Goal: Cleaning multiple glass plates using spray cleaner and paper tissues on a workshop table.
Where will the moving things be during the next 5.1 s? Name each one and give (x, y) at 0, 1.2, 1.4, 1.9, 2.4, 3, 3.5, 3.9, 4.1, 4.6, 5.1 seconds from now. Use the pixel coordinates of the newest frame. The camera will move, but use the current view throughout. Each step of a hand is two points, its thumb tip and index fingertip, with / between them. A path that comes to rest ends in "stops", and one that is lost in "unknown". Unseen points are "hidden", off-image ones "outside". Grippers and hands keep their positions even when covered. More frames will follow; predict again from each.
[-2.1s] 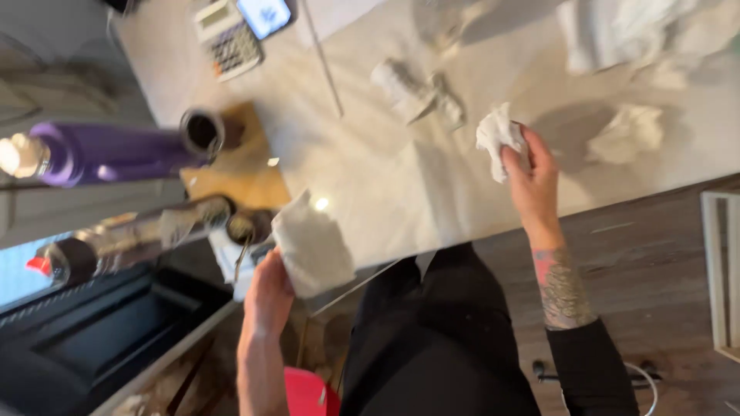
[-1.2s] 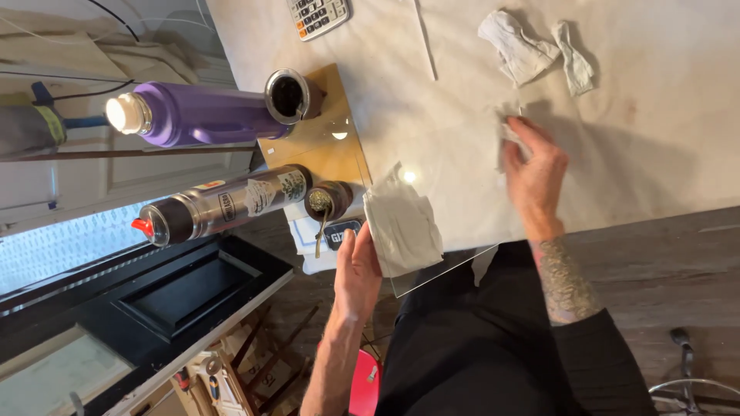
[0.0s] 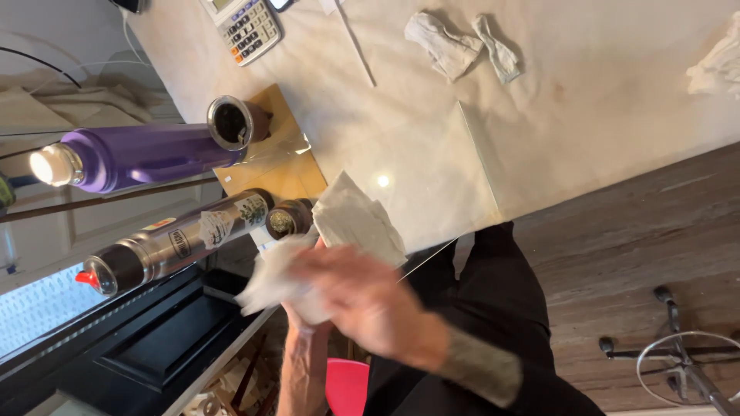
crumpled white paper tissue: (277, 277) (430, 216) (297, 343) (435, 223) (476, 226) (549, 131) (526, 143) (508, 150) (499, 164) (471, 196) (460, 207)
left hand: (263, 253)/(326, 220) (262, 245)/(340, 218) (258, 245)/(336, 220) (255, 247)/(336, 221) (255, 246)/(341, 221) (252, 241)/(334, 218) (255, 241)/(338, 219) (256, 241)/(338, 219) (252, 243)/(334, 219) (249, 248)/(331, 221) (247, 247)/(329, 222)
right hand: (342, 270)/(319, 251) (444, 248)/(436, 221) (361, 329)/(342, 308) (449, 245)/(443, 220) (493, 230)/(475, 207) (568, 136)/(575, 125) (537, 149)/(539, 137) (514, 160)/(520, 144) (500, 178)/(505, 163) (478, 212)/(475, 193) (463, 217)/(468, 199)

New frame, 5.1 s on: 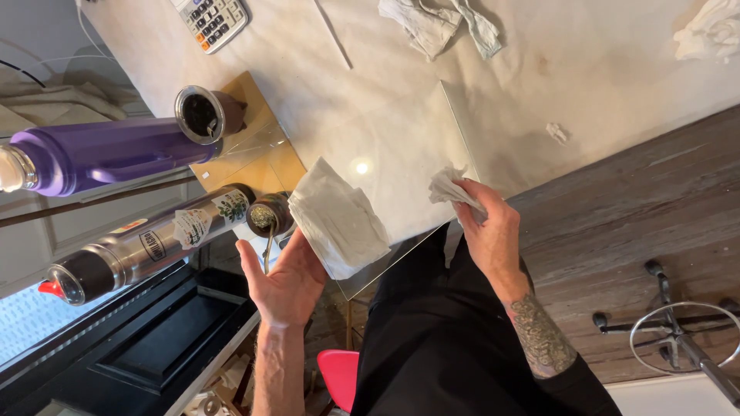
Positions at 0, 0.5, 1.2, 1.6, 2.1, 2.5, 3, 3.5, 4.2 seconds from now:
crumpled white paper tissue: (453, 190) (475, 170) (478, 183) (344, 290) (293, 343) (456, 184) (474, 173) (465, 191) (452, 205)
right hand: (457, 200)/(461, 181) (480, 185)/(480, 167) (484, 200)/(479, 179) (391, 289)/(364, 272) (351, 334)/(324, 319) (469, 213)/(456, 189) (485, 191)/(471, 169) (464, 210)/(444, 200) (450, 226)/(434, 220)

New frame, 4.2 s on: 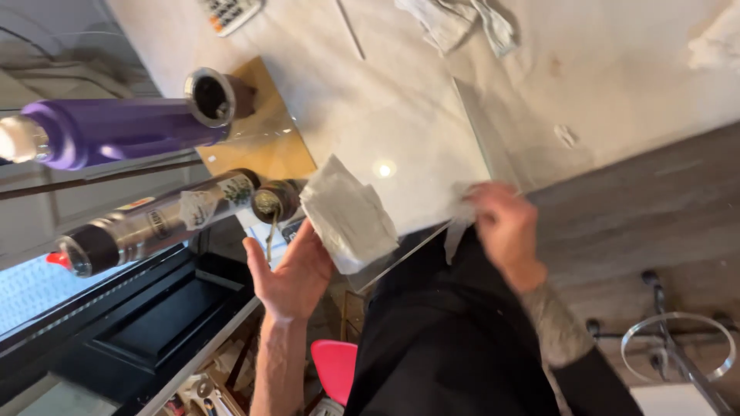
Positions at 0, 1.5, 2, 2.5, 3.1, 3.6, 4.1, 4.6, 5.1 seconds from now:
crumpled white paper tissue: (461, 206) (365, 282) (456, 192) (372, 275) (383, 246) (412, 228) (411, 204) (468, 145) (474, 131)
left hand: (240, 249)/(326, 212) (242, 255)/(323, 214) (243, 257)/(317, 214) (248, 260)/(321, 212) (259, 253)/(329, 208) (252, 258)/(318, 214) (255, 257)/(319, 213) (263, 260)/(312, 215) (272, 250)/(319, 210)
right hand: (458, 227)/(442, 221) (407, 275)/(399, 269) (460, 213)/(443, 206) (425, 247)/(403, 245) (427, 247)/(409, 239) (417, 252)/(404, 240) (445, 209)/(426, 196) (467, 172)/(454, 148) (483, 147)/(472, 120)

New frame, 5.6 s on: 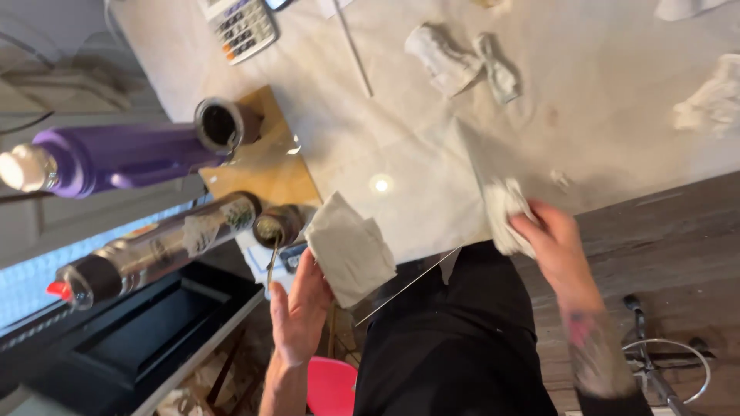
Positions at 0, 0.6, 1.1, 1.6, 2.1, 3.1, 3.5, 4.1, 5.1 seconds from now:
crumpled white paper tissue: (508, 215) (467, 139) (459, 127) (355, 163) (267, 210) (279, 259) (409, 208) (349, 280) (417, 232)
left hand: (274, 280)/(322, 236) (273, 281)/(323, 237) (272, 286)/(318, 237) (247, 294)/(315, 241) (252, 293)/(321, 242) (245, 288)/(326, 245) (247, 286)/(328, 236) (238, 289)/(323, 241) (247, 286)/(332, 237)
right hand: (508, 225)/(502, 210) (470, 140)/(482, 120) (458, 144)/(461, 123) (376, 197)/(367, 169) (324, 224)/(305, 203) (343, 267)/(327, 242) (427, 231)/(415, 210) (388, 299)/(375, 278) (424, 266)/(418, 250)

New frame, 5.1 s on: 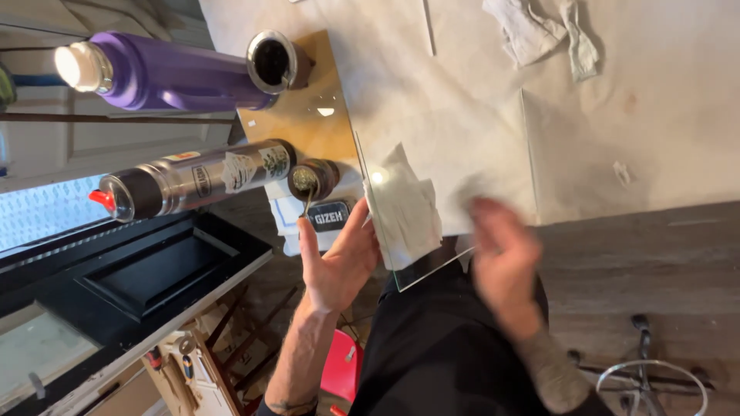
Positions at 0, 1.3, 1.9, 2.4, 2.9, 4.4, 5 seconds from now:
crumpled white paper tissue: (472, 196) (399, 266) (388, 255) (440, 239) (503, 202) (357, 139) (524, 93)
folded white paper towel: (402, 210) (402, 201) (397, 196) (405, 207) (400, 216) (395, 227) (415, 212)
left hand: (295, 225)/(380, 192) (300, 229)/(376, 194) (302, 229)/(375, 195) (304, 232)/(374, 198) (306, 237)/(376, 199) (333, 242)/(378, 200) (338, 244)/(380, 201)
right hand: (474, 232)/(471, 214) (432, 252)/(426, 248) (431, 243)/(428, 240) (464, 222)/(461, 215) (471, 226)/(470, 218) (407, 163)/(395, 146) (497, 130)/(495, 114)

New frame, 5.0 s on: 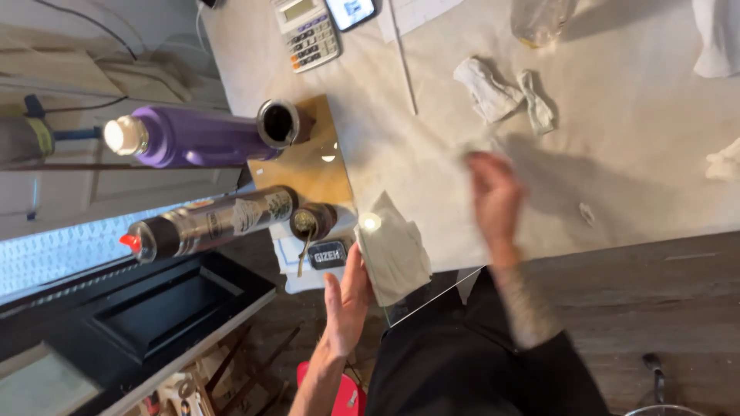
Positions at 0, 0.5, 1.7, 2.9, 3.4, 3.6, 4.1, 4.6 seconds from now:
clear glass plate: (428, 231) (428, 238) (445, 258) (492, 291) (498, 264) (481, 252) (442, 271) (429, 275)
crumpled white paper tissue: (479, 150) (344, 213) (632, 173) (615, 183) (637, 180) stops
folded white paper towel: (392, 251) (376, 275) (403, 268) (457, 288) (489, 235) (471, 212) (450, 223) (381, 235)
left hand: (323, 280)/(364, 242) (308, 286)/(352, 246) (372, 279)/(379, 277) (464, 301)/(476, 287) (462, 286)/(484, 268) (446, 278)/(468, 260) (449, 301)/(442, 262) (326, 270)/(330, 264)
right hand: (462, 180)/(460, 166) (387, 231)/(374, 216) (652, 213)/(658, 198) (676, 201)/(672, 181) (519, 224)/(504, 195) (499, 214)/(486, 192) (473, 255)/(466, 203) (425, 303)/(433, 201)

